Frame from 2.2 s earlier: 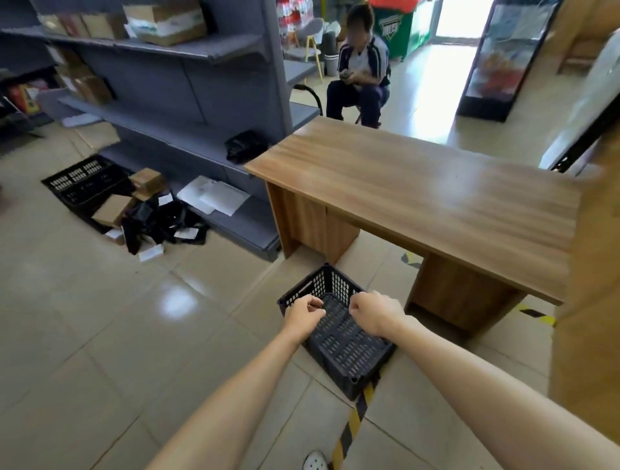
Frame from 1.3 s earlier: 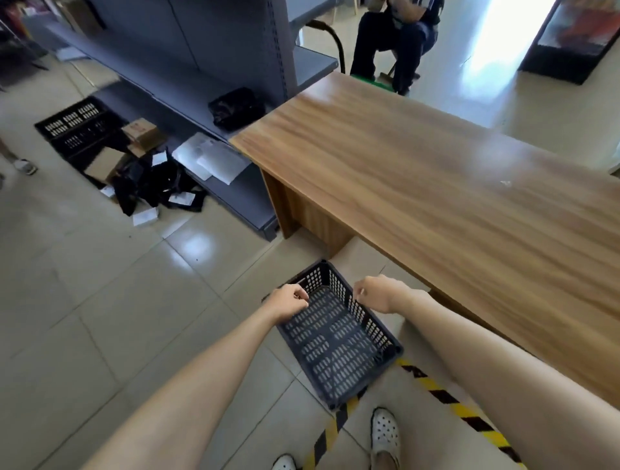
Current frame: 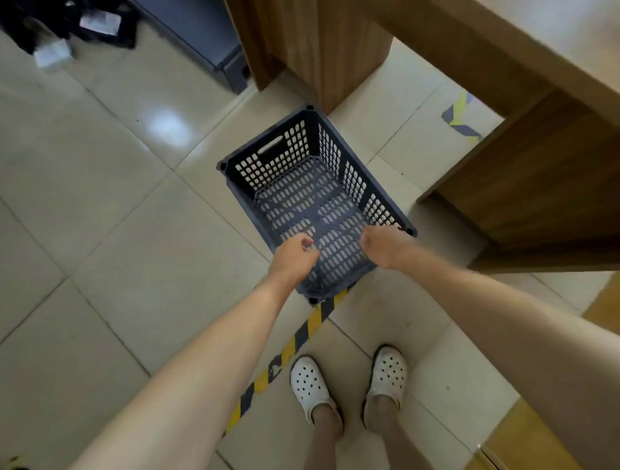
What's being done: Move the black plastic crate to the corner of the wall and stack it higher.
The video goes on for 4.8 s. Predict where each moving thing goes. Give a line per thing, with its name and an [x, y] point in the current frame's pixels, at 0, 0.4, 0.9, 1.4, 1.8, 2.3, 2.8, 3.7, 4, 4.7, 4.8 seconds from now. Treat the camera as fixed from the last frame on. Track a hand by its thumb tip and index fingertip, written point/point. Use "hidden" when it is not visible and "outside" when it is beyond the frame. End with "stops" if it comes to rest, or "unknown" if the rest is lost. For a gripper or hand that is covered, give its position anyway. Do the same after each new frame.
black plastic crate: [312, 202] [312, 210] [311, 213] [320, 247] [268, 210] [4, 176] hidden hidden hidden hidden hidden
left hand: [317, 250]/[312, 243] [315, 278]/[275, 260] [290, 273]/[278, 269] [251, 238]/[247, 235] [119, 216]/[114, 212] unknown
right hand: [368, 243]/[368, 249] [390, 244]/[397, 213] [396, 232]/[402, 220] [412, 233]/[420, 231] [415, 203]/[419, 205] unknown

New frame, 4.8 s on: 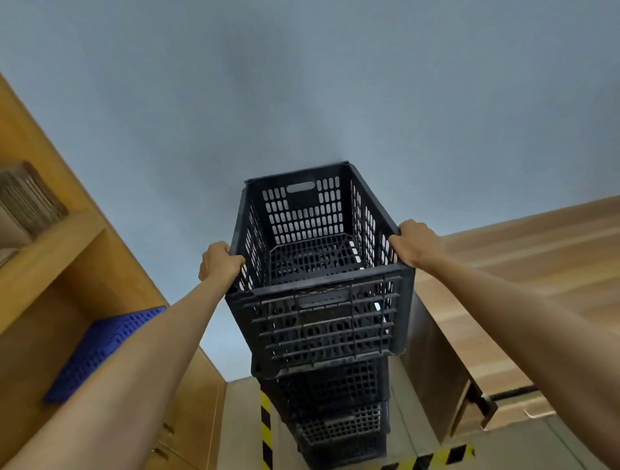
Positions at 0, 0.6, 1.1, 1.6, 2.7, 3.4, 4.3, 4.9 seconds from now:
black plastic crate: [318, 271] [304, 269] [303, 273] [304, 273] [304, 279] [297, 284] [264, 293] [261, 294]
stack of black plastic crates: [331, 407] [331, 407] [331, 407] [331, 407] [331, 407] [331, 407] [300, 427] [294, 433]
left hand: [242, 260]/[232, 260] [228, 256]/[217, 256] [228, 261]/[217, 262] [229, 263]/[220, 263] [301, 268]/[289, 295] [284, 267]/[277, 296] [244, 277]/[232, 309] [240, 281]/[241, 298]
right hand: [395, 238]/[401, 247] [384, 235]/[390, 241] [375, 235]/[381, 239] [375, 233]/[380, 239] [335, 271]/[358, 270] [324, 275]/[347, 274] [283, 295]/[307, 298] [264, 301]/[291, 300]

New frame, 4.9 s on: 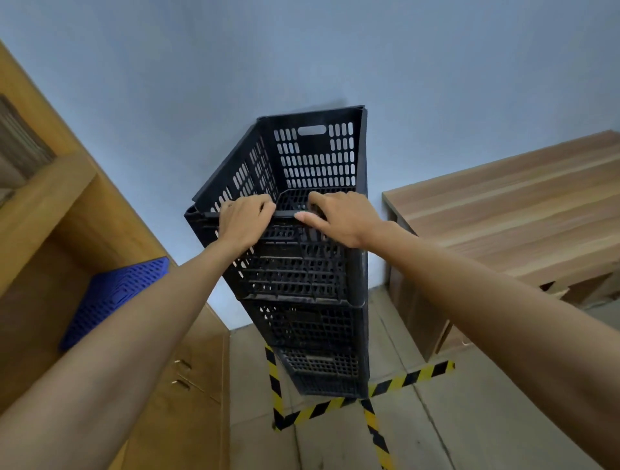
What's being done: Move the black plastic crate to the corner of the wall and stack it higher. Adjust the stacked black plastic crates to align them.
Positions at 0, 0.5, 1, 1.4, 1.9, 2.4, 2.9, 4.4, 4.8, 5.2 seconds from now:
black plastic crate: [291, 208] [297, 208] [292, 206] [293, 207] [294, 208] [294, 206] [296, 206] [286, 241] [299, 255] hidden
stack of black plastic crates: [315, 344] [358, 319] [380, 309] [383, 309] [385, 308] [385, 312] [382, 312] [316, 340] [313, 326] [318, 326]
left hand: [267, 199]/[268, 217] [371, 176]/[359, 191] [356, 194]/[349, 179] [354, 192]/[349, 180] [356, 194]/[349, 180] [357, 193]/[348, 180] [368, 206]/[347, 193] [302, 375]/[300, 371] [289, 362]/[269, 354] unknown
right hand: [299, 210]/[320, 212] [363, 178]/[350, 166] [356, 173]/[358, 163] [361, 175]/[363, 161] [361, 175]/[362, 161] [359, 181]/[352, 160] [356, 195]/[348, 158] [370, 372]/[374, 353] [359, 367]/[364, 355] [355, 364]/[361, 353]

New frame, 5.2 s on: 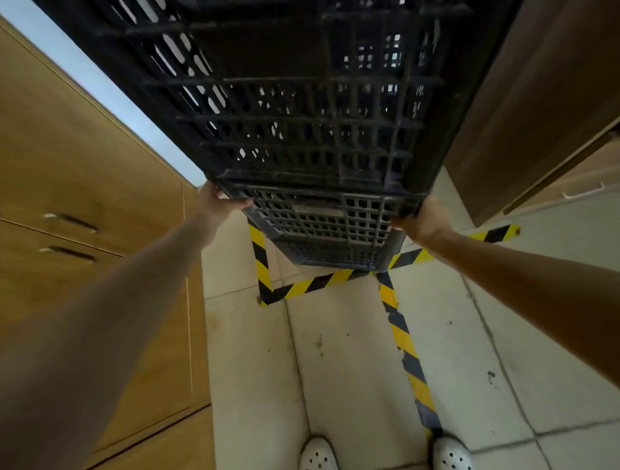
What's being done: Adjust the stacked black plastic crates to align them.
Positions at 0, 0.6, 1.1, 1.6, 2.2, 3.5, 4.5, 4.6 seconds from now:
right hand: [388, 223]/[400, 204] [388, 217]/[402, 194] [396, 216]/[411, 195] [396, 244]/[396, 238] unknown

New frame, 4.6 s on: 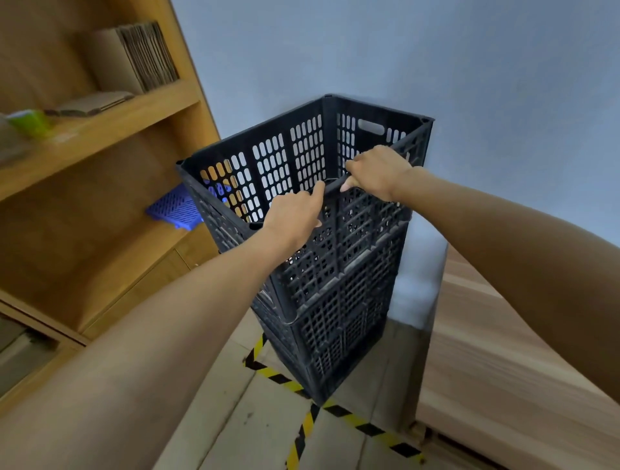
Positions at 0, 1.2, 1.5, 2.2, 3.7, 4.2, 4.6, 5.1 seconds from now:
black plastic crate: [310, 199] [317, 202] [314, 200] [308, 201] [303, 173] [306, 177] [307, 177] [311, 172]
stack of black plastic crates: [329, 329] [334, 328] [321, 327] [281, 324] [264, 273] [268, 274] [273, 279] [278, 274]
left hand: [319, 216]/[318, 178] [294, 221]/[290, 197] [272, 219]/[269, 196] [263, 184]/[250, 203] [245, 143]/[232, 163] [250, 158]/[246, 157] [271, 187]/[275, 159] [281, 179]/[286, 145]
right hand: [349, 184]/[360, 175] [316, 197]/[345, 186] [296, 199]/[331, 192] [273, 198]/[313, 194] [256, 160]/[287, 170] [274, 184]/[281, 158] [297, 189]/[310, 170] [304, 177]/[312, 158]

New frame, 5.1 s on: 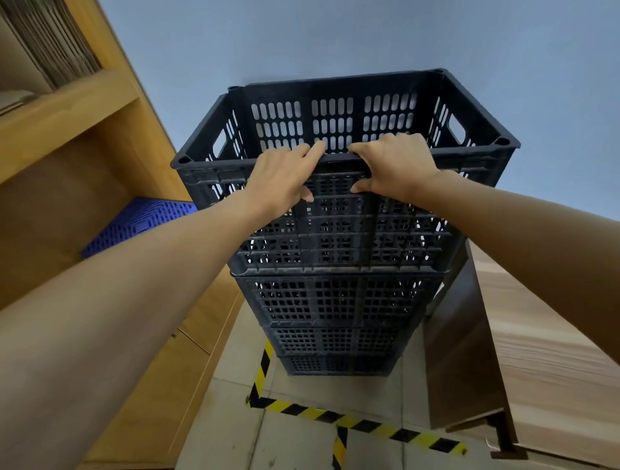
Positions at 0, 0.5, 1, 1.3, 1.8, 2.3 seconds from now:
black plastic crate: [341, 174] [342, 179] [336, 179] [346, 168] [345, 167] [352, 166]
stack of black plastic crates: [337, 322] [342, 328] [321, 324] [325, 308] [321, 307] [332, 303]
left hand: [310, 189]/[314, 142] [340, 177]/[314, 173] [321, 144]/[296, 179] [325, 129]/[302, 160] [331, 151]/[312, 152] [340, 145]/[316, 148]
right hand: [349, 184]/[356, 156] [342, 191]/[360, 165] [332, 169]/[375, 179] [335, 154]/[375, 169] [343, 179]/[360, 150] [352, 171]/[368, 146]

